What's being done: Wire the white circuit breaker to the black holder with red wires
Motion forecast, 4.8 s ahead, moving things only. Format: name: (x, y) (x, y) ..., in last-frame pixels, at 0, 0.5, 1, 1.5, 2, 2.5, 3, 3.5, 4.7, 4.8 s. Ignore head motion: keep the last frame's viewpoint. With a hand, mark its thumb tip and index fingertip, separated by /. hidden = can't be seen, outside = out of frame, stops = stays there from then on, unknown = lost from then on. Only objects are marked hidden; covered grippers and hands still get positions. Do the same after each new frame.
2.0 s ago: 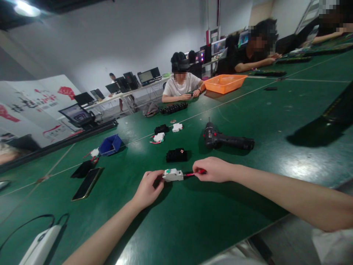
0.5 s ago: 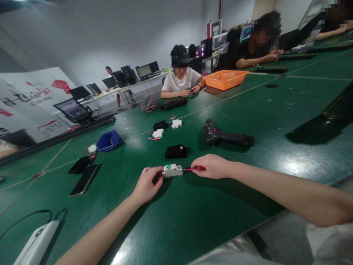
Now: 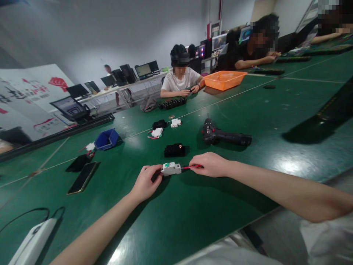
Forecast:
red wire with ring terminal: (192, 167) (192, 167) (192, 168) (189, 167) (187, 162) stops
black cordless drill: (222, 135) (222, 135) (222, 135) (222, 135) (222, 135) (222, 135) (211, 133) (215, 134) (216, 118) (218, 125)
left hand: (160, 174)/(164, 168) (160, 175)/(164, 168) (160, 175)/(164, 168) (161, 174)/(165, 168) (161, 176)/(164, 168) (166, 181)/(174, 169) (164, 180)/(170, 166) (160, 176)/(161, 164) (159, 174)/(158, 162) (159, 175)/(158, 162)
right hand: (192, 169)/(190, 169) (192, 170)/(191, 171) (191, 170)/(191, 171) (190, 169)/(190, 170) (199, 151)/(198, 148) (207, 136)/(207, 137) (217, 130)/(217, 129) (216, 140)/(212, 128) (206, 129)/(205, 122) (208, 133)/(203, 128)

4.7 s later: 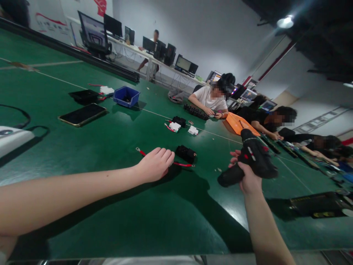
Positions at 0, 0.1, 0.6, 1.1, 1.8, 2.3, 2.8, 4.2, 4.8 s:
black cordless drill: (251, 158) (257, 166) (246, 196) (233, 189) (232, 189) (232, 190) (233, 188) (222, 163) (228, 169)
left hand: (169, 165)/(174, 155) (168, 165)/(174, 154) (168, 165)/(173, 155) (167, 165)/(173, 155) (168, 165)/(173, 155) (167, 165)/(172, 155) (168, 165)/(173, 155) (173, 167)/(177, 163) (174, 166)/(178, 161)
right hand: (236, 160)/(236, 153) (245, 166)/(239, 158) (233, 203)/(222, 199) (220, 197)/(215, 196) (220, 197)/(214, 197) (219, 197)/(213, 196) (223, 196)/(215, 192) (220, 169)/(222, 166) (199, 166)/(201, 149)

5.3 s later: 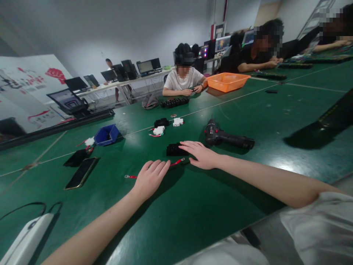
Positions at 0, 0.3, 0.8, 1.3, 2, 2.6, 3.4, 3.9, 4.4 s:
black holder: (176, 150) (176, 150) (178, 149) (179, 150) (199, 158) (198, 159) (192, 161) stops
right hand: (191, 158)/(178, 146) (193, 153)/(185, 138) (192, 153)/(188, 145) (192, 157)/(187, 151) (202, 147)/(211, 152) (204, 151)/(213, 159) (196, 155)/(208, 163) (200, 143)/(207, 156) (203, 148)/(201, 142)

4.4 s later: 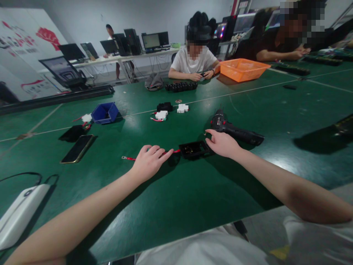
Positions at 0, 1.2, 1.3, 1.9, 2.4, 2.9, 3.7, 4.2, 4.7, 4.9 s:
right hand: (207, 139)/(205, 132) (206, 141)/(204, 140) (206, 141)/(204, 140) (208, 140)/(204, 139) (207, 145)/(205, 144) (208, 141)/(206, 143) stops

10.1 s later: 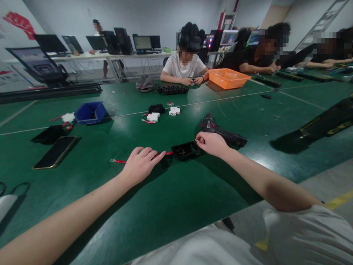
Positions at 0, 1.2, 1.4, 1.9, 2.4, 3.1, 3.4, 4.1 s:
right hand: (198, 141)/(197, 140) (199, 142)/(198, 141) (199, 143)/(198, 142) (199, 142)/(199, 142) (200, 141)/(203, 139) (180, 149)/(180, 148) (175, 148)/(178, 146) (174, 148)/(178, 147)

